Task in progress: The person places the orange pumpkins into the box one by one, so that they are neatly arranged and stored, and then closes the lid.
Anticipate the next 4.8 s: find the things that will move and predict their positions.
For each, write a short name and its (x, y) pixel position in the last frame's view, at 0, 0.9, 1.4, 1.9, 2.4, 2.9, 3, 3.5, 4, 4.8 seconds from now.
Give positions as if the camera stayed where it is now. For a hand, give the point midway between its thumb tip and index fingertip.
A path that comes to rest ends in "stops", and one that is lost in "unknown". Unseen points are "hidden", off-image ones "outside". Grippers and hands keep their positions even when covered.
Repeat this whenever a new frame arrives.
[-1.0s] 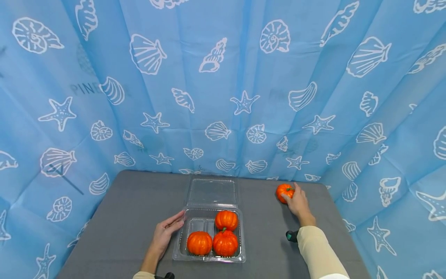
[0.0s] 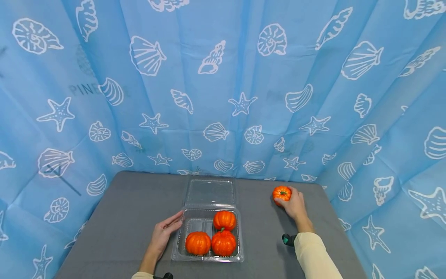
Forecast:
small orange pumpkin: (282, 195) (279, 186) (274, 185) (265, 187) (257, 190) (250, 190) (247, 191) (236, 195) (219, 200) (202, 213)
right hand: (288, 193) (284, 184) (279, 179) (268, 178) (260, 181) (253, 184) (251, 185) (239, 194) (222, 201) (207, 213)

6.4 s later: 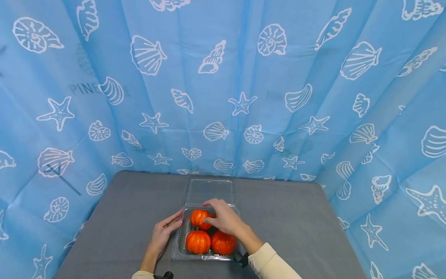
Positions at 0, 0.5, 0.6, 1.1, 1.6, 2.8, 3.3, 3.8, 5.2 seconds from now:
right hand: (207, 213) (226, 201) (229, 199) (238, 197) (239, 201) (240, 199) (241, 194) (244, 193) (246, 213)

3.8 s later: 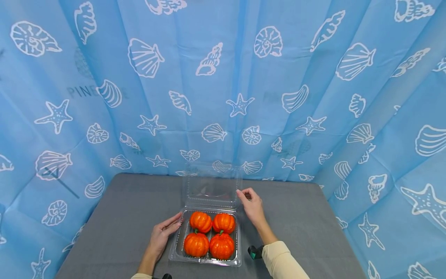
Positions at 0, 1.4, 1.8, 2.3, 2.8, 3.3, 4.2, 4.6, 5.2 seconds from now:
small orange pumpkin: (201, 222) (201, 222) (201, 222) (201, 222) (201, 222) (203, 216) (209, 202) stops
clear plastic clamshell box: (208, 216) (207, 227) (208, 231) (207, 234) (207, 234) (209, 228) (213, 213) stops
left hand: (185, 218) (185, 218) (182, 219) (183, 216) (184, 216) (186, 213) (186, 219) (188, 225) (188, 229)
right hand: (243, 193) (245, 213) (243, 222) (243, 227) (242, 225) (243, 227) (246, 216) (247, 215) (249, 227)

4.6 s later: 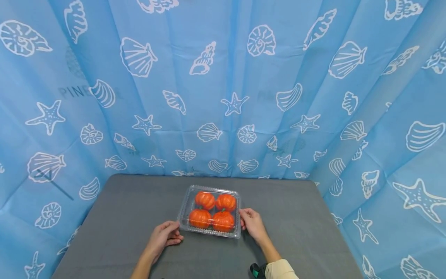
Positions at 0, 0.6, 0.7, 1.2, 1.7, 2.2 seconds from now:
right hand: (243, 213) (245, 226) (245, 227) (245, 230) (242, 237) (243, 233)

